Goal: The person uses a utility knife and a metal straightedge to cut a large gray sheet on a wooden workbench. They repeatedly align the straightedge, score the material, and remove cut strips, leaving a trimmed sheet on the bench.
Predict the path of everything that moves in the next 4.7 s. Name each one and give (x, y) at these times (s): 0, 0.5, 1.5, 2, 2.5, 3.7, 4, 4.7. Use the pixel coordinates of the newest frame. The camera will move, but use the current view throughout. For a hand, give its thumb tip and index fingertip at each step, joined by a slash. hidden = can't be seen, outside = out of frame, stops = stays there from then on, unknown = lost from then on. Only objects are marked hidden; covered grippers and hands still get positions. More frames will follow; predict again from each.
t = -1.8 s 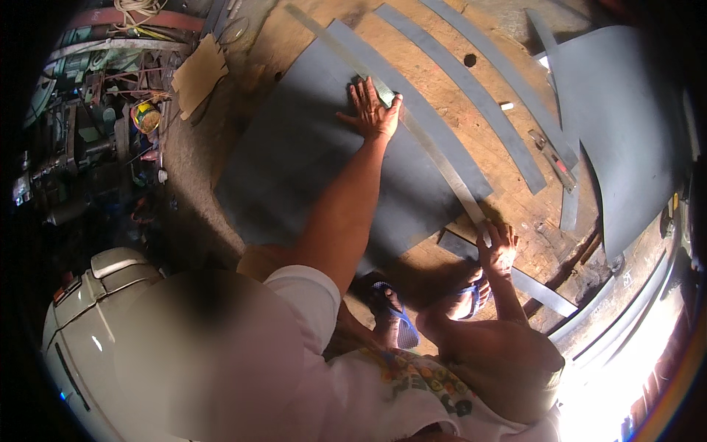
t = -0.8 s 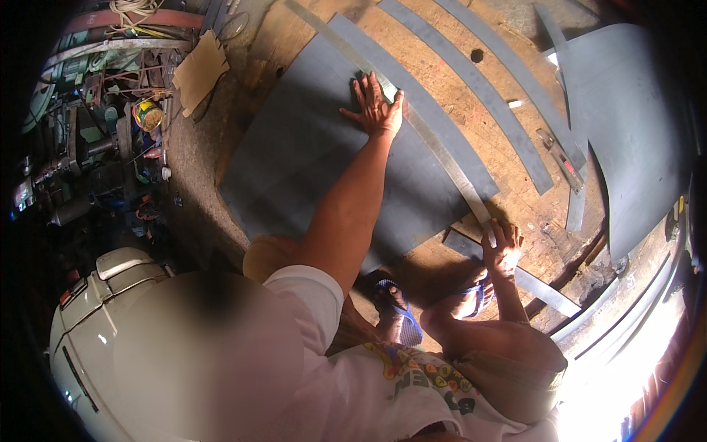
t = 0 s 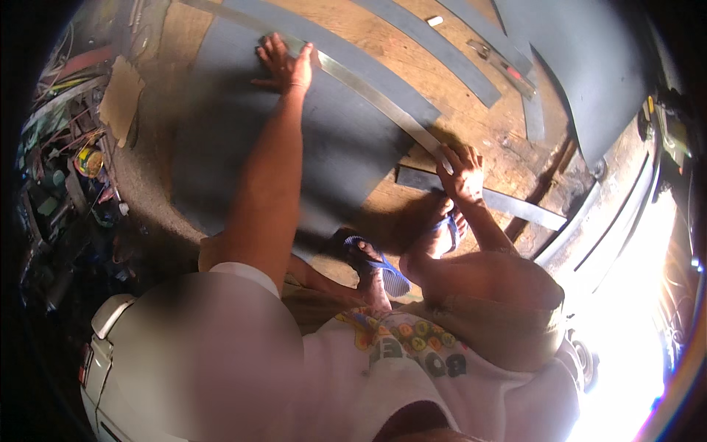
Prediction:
long metal straightedge: (320, 59) (327, 58) (318, 49) (331, 56) stops
left hand: (317, 42)/(277, 32) (319, 44)/(278, 29) (337, 58)/(287, 30) (334, 59)/(284, 27) unknown

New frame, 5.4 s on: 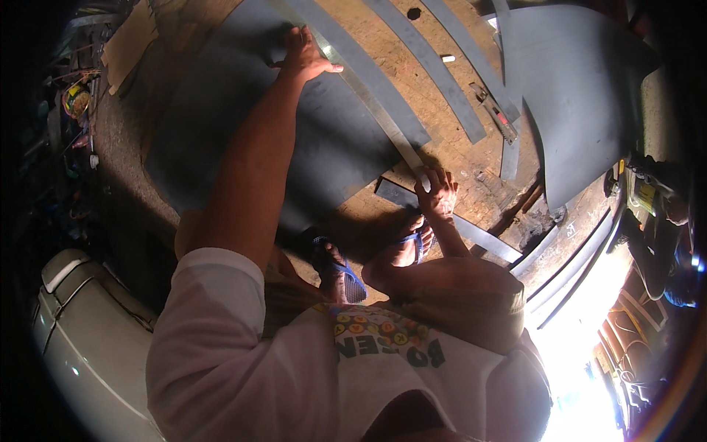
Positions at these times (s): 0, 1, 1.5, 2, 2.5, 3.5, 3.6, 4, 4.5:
long metal straightedge: (338, 64) (337, 59) (335, 60) (339, 63) (334, 57) (330, 51) (331, 50) (330, 51) (339, 47)
utility knife: (494, 112) (494, 112) (494, 112) (491, 112) (500, 110) outside outside outside outside
right hand: (418, 181)/(425, 167) (420, 182)/(427, 168) (496, 114)/(501, 104) (498, 125)/(500, 111) (504, 120)/(508, 110) outside outside outside outside

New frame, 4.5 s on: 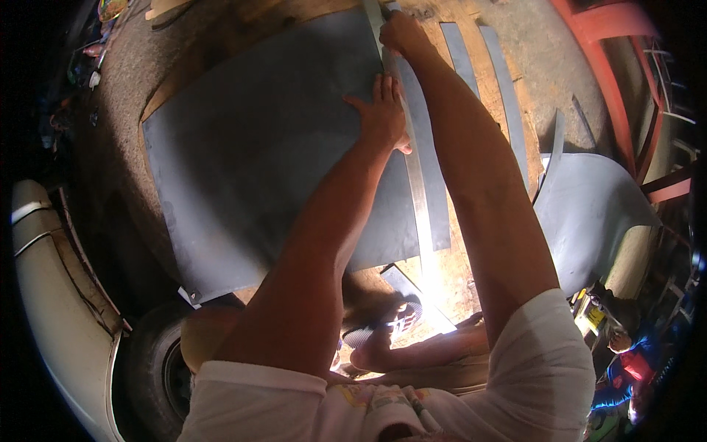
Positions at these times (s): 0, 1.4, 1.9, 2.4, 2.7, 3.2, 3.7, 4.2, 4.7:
long metal straightedge: (404, 122) (398, 133) (398, 141) (401, 154) (403, 167) (406, 174) (405, 181) (406, 177) (391, 118)
utility knife: (390, 18) (415, 147) (420, 172) (421, 171) (428, 211) (433, 232) (432, 249) (436, 285) (469, 242)
left hand: (400, 148)/(388, 80) (395, 142)/(384, 81) (393, 152)/(388, 100) (402, 176)/(396, 116) (405, 174)/(395, 117) (413, 189)/(407, 132) (415, 179)/(406, 130) (411, 196)/(412, 132) (412, 143)/(393, 110)
right hand: (381, 37)/(386, 25) (414, 165)/(419, 146) (419, 185)/(423, 167) (418, 185)/(422, 168) (423, 228)/(427, 209) (426, 246)/(433, 227) (426, 265)/(432, 245) (432, 297)/(436, 278) (468, 249)/(473, 221)

